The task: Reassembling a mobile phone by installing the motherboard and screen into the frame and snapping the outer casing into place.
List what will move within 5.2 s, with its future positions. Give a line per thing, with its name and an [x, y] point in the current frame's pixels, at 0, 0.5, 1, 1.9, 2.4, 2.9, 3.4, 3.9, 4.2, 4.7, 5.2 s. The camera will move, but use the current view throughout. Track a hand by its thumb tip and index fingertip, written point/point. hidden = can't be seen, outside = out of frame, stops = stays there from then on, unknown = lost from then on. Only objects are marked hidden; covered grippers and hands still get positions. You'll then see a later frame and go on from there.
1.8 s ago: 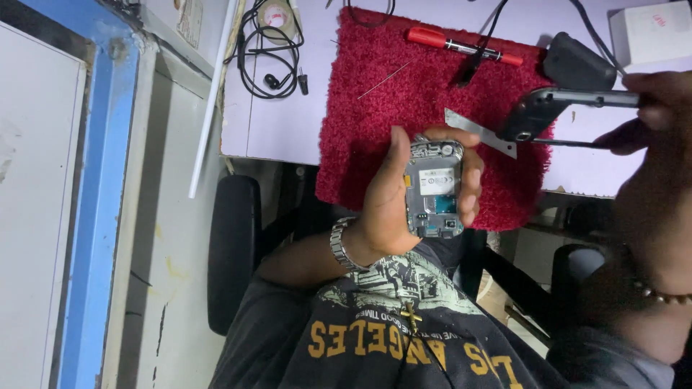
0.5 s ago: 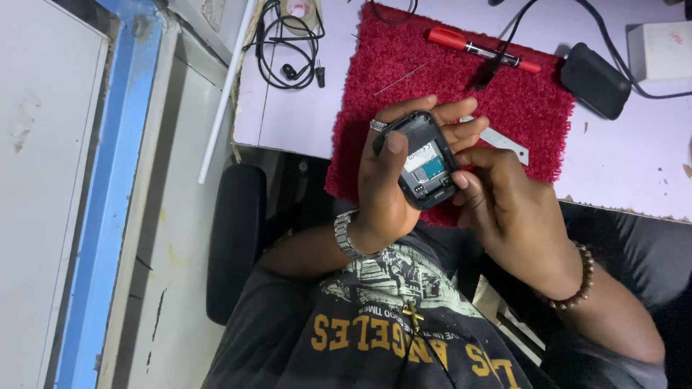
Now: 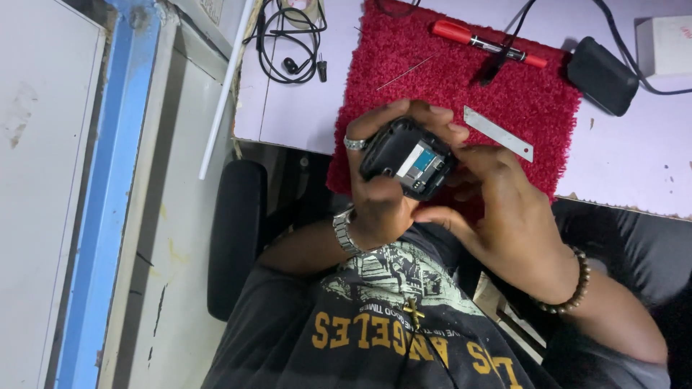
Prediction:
phone body with motherboard and screen: [417, 164] [415, 174] [426, 161] [472, 185] [456, 175] [415, 161] [474, 130] [474, 135] [483, 145] [450, 115] [466, 130]
black plastic phone frame: [409, 159] [410, 172] [448, 138] [477, 187] [457, 177] [410, 159] [477, 123] [476, 129] [485, 138] [448, 114] [465, 126]
left hand: [376, 196]/[401, 113] [342, 227]/[399, 127] [351, 112]/[454, 84] [438, 119]/[524, 149] [457, 124]/[505, 125] [413, 127]/[445, 102] [433, 137]/[445, 71] [446, 143]/[446, 111] [451, 146]/[452, 121] [431, 140]/[459, 74] [458, 184]/[468, 63]
right hand: [425, 225]/[466, 158] [426, 219]/[460, 153] [459, 196]/[516, 139] [511, 173]/[501, 134] [480, 188]/[498, 149] [439, 183]/[431, 188] [489, 148]/[499, 135] [491, 151]/[497, 127] [508, 169]/[521, 116] [447, 197]/[469, 138] [467, 196]/[484, 161]

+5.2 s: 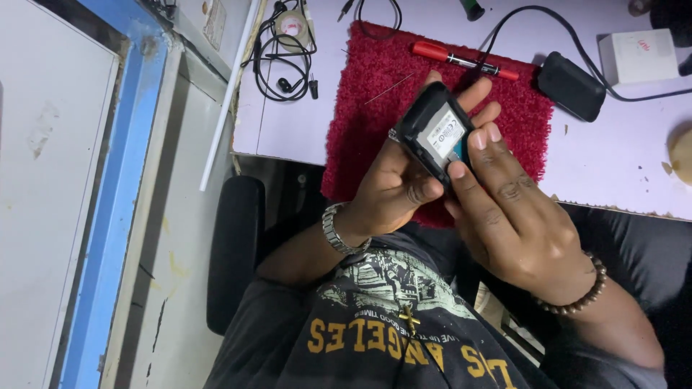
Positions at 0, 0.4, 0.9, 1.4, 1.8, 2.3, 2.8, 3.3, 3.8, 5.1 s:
phone body with motherboard and screen: [439, 136] [449, 145] [446, 149] [446, 153] [450, 168] [453, 159] [458, 153] [453, 167] [451, 175] [503, 115]
black plastic phone frame: [438, 133] [453, 141] [452, 142] [447, 148] [450, 162] [453, 155] [458, 150] [453, 164] [452, 172] [504, 106]
left hand: [434, 184]/[438, 79] [460, 191]/[444, 86] [455, 192]/[436, 79] [437, 161]/[439, 102] [433, 161]/[434, 144] [416, 147]/[433, 136] [436, 156]/[450, 139] [412, 153]/[442, 150] [434, 160]/[454, 155] [431, 127]/[430, 90]
right hand: [446, 197]/[456, 163] [472, 200]/[477, 162] [480, 203]/[478, 157] [482, 167]/[475, 147] [502, 165]/[478, 159] [492, 169]/[471, 152] [517, 162]/[487, 146] [497, 172]/[476, 163] [462, 176]/[463, 158] [521, 136]/[531, 114]

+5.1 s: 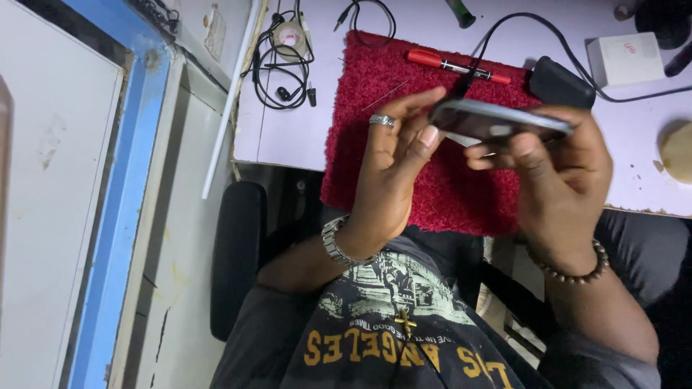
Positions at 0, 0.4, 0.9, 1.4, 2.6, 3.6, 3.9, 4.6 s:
phone body with motherboard and screen: [501, 122] [539, 129] [501, 156] [518, 128] [425, 121] [442, 117] [449, 118] [459, 125]
black plastic phone frame: [501, 113] [540, 120] [502, 151] [520, 120] [421, 121] [437, 117] [445, 118] [456, 125]
silver utility knife blade: [465, 139] hidden hidden hidden [473, 145] [463, 175] [478, 165] [486, 170]
left hand: [431, 136]/[429, 99] [539, 127]/[560, 89] [500, 155]/[519, 112] [480, 127]/[485, 119] [418, 83]/[451, 80] [450, 121]/[441, 72] [453, 126]/[443, 67] [462, 144]/[454, 72]
right hand: [518, 142]/[527, 121] [501, 158]/[511, 123] [478, 180]/[486, 157] [535, 136]/[557, 96] [484, 167]/[486, 160] [460, 197]/[465, 205] [475, 187]/[475, 202] [480, 191]/[485, 196]

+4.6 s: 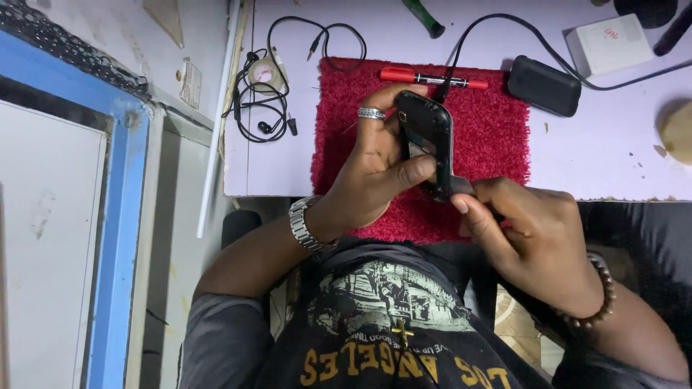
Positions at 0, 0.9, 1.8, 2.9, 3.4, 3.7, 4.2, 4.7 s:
phone body with motherboard and screen: [427, 146] [429, 161] [442, 176] [438, 177] [429, 170] [435, 179] [436, 177] [459, 187]
black plastic phone frame: [425, 146] [426, 161] [438, 176] [436, 177] [428, 171] [434, 180] [434, 178] [458, 189]
silver utility knife blade: [462, 186] [522, 190] [477, 196] [476, 197] [490, 192] [489, 204] [483, 201] [496, 183]
left hand: [432, 165]/[417, 94] [434, 180]/[417, 119] [443, 195]/[443, 132] [441, 197]/[446, 132] [433, 182]/[426, 151] [437, 189]/[435, 158] [440, 191]/[440, 154] [453, 188]/[462, 171]
right hand: [459, 207]/[466, 211] [526, 210]/[521, 205] [474, 219]/[485, 223] [470, 203]/[495, 211] [493, 197]/[514, 201] [493, 209]/[511, 205] [481, 213]/[504, 215] [498, 204]/[500, 220]

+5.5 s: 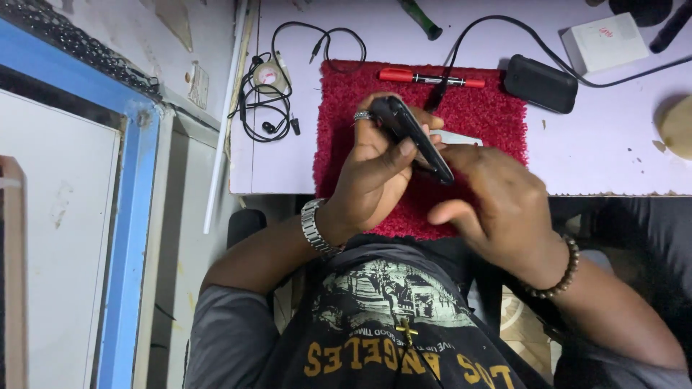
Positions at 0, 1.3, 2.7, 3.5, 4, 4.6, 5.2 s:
phone body with motherboard and screen: [415, 140] [439, 159] [439, 154] [442, 154] [445, 173] [448, 152] [444, 154]
black plastic phone frame: [412, 140] [439, 163] [439, 157] [442, 163] [444, 179] [447, 159] [444, 161]
left hand: [413, 146]/[396, 104] [443, 178]/[439, 159] [410, 151]/[417, 139] [401, 151]/[420, 150] [451, 191]/[448, 179] [414, 150]/[429, 137] [443, 174]/[445, 167]
right hand: [433, 222]/[444, 164] [449, 154]/[449, 150] [446, 168]/[445, 146] [453, 180]/[463, 144] [450, 174]/[448, 158] [461, 170]/[461, 145] [458, 155]/[457, 158]

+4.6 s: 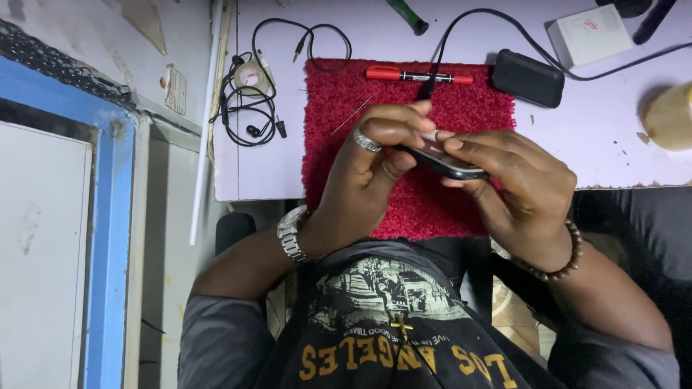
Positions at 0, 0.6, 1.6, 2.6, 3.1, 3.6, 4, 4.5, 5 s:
phone body with motherboard and screen: [441, 158] [436, 158] [402, 174] [451, 310] [443, 308] [403, 164] [339, 92] [333, 72] [363, 90]
black plastic phone frame: [440, 164] [436, 165] [404, 174] [457, 308] [445, 308] [406, 163] [338, 91] [332, 70] [361, 88]
black USB cable: [483, 11] [483, 11] [483, 11] [483, 11] [483, 11] [483, 11] [582, 72] outside [552, 54]
left hand: [407, 158]/[421, 142] [436, 178]/[438, 172] [393, 163]/[397, 111] [418, 277]/[522, 291] [432, 316]/[498, 331] [383, 128]/[432, 117] [290, 85]/[320, 42] [298, 67]/[294, 37] [344, 72]/[344, 62]
right hand: [455, 174]/[454, 149] [450, 159]/[450, 162] [391, 225]/[405, 184] [381, 203]/[399, 197] [381, 200]/[398, 197] [441, 135]/[435, 119] [424, 48]/[409, 49] [422, 63]/[420, 57] [545, 43]/[529, 32]

